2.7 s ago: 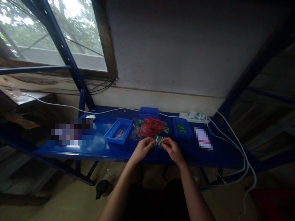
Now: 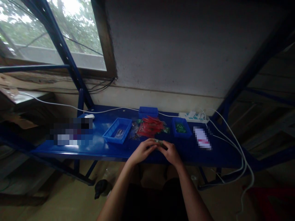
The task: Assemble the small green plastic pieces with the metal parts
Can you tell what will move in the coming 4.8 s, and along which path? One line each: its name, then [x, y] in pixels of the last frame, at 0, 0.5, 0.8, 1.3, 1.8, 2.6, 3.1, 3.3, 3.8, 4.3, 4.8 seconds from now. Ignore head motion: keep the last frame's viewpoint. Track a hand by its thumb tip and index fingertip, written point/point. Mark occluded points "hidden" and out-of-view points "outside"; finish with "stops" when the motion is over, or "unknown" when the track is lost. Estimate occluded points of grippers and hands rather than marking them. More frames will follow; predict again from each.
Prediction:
small clear packet of green pieces: [159, 142] [158, 143] [157, 143] [157, 142] [165, 136] hidden hidden hidden hidden hidden hidden
small clear packet of green pieces: [166, 130] [166, 130] [166, 130] [166, 130] [166, 130] [165, 130] [157, 140] stops
left hand: [157, 146]/[160, 144] [155, 144]/[154, 147] [154, 144]/[154, 145] [154, 143]/[154, 143] [152, 142]/[153, 141] [153, 142]/[154, 142] [155, 141]/[153, 144] [155, 142]/[153, 145] [155, 141]/[154, 141] [153, 139]/[151, 146] [155, 141]/[155, 143]
right hand: [156, 147]/[155, 145] [161, 142]/[159, 141] [161, 142]/[159, 142] [161, 143]/[159, 143] [167, 137]/[165, 133] [167, 132]/[166, 133] [159, 138]/[158, 139] [158, 141]/[157, 142] [159, 141]/[158, 141] [159, 143]/[157, 141] [157, 142]/[157, 142]

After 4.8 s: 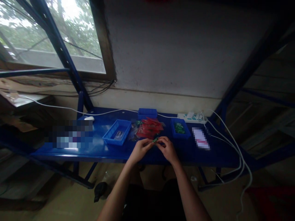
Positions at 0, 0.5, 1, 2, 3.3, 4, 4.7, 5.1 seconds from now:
right hand: [156, 143]/[156, 143] [159, 143]/[157, 144] [158, 142]/[158, 144] [158, 143]/[158, 143] [160, 142]/[158, 141] stops

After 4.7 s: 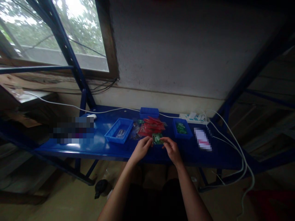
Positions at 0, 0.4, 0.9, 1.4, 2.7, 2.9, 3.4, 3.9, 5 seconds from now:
small clear packet of green pieces: hidden hidden hidden hidden hidden hidden [163, 131] [161, 136] [158, 144]
left hand: [153, 138]/[152, 145] [154, 139]/[153, 144] [156, 143]/[160, 141] [156, 143]/[154, 142] [155, 143]/[156, 141] [154, 142]/[156, 140] [155, 143]/[157, 142] [155, 142]/[156, 139] [157, 144]/[153, 146]
right hand: [164, 142]/[159, 139] [163, 143]/[158, 140] [158, 143]/[155, 142] [161, 141]/[159, 144] [164, 139]/[162, 134] [162, 137]/[161, 133] [159, 130]/[162, 132] [166, 134]/[166, 135] [158, 146]/[157, 141]

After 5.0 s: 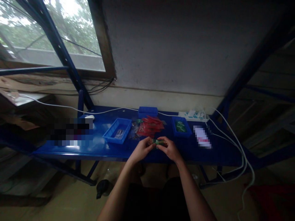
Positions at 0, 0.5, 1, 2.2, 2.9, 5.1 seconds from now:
left hand: [156, 143]/[152, 145] [156, 143]/[155, 143] [153, 138]/[152, 138] [153, 142]/[152, 138] [153, 143]/[154, 143] [55, 133]/[50, 139]
right hand: [157, 145]/[156, 140] [159, 144]/[158, 143] [162, 141]/[158, 137] [159, 142]/[156, 140] [174, 131]/[172, 128] [160, 143]/[157, 141]

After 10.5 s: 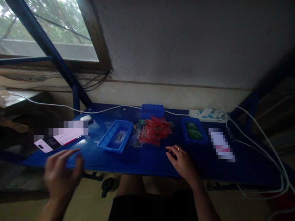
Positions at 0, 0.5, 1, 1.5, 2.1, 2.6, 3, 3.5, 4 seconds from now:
red plastic bag: hidden hidden [161, 128] [161, 130] [168, 132] [166, 145] [168, 147] [166, 148] [167, 150]
right hand: [168, 152]/[164, 149] [168, 152]/[164, 149] [168, 152]/[164, 147] [164, 133]/[160, 132] [177, 130]/[174, 132] [173, 143]/[174, 139] [171, 148]/[171, 142] [173, 147]/[175, 142] [171, 151]/[169, 146]

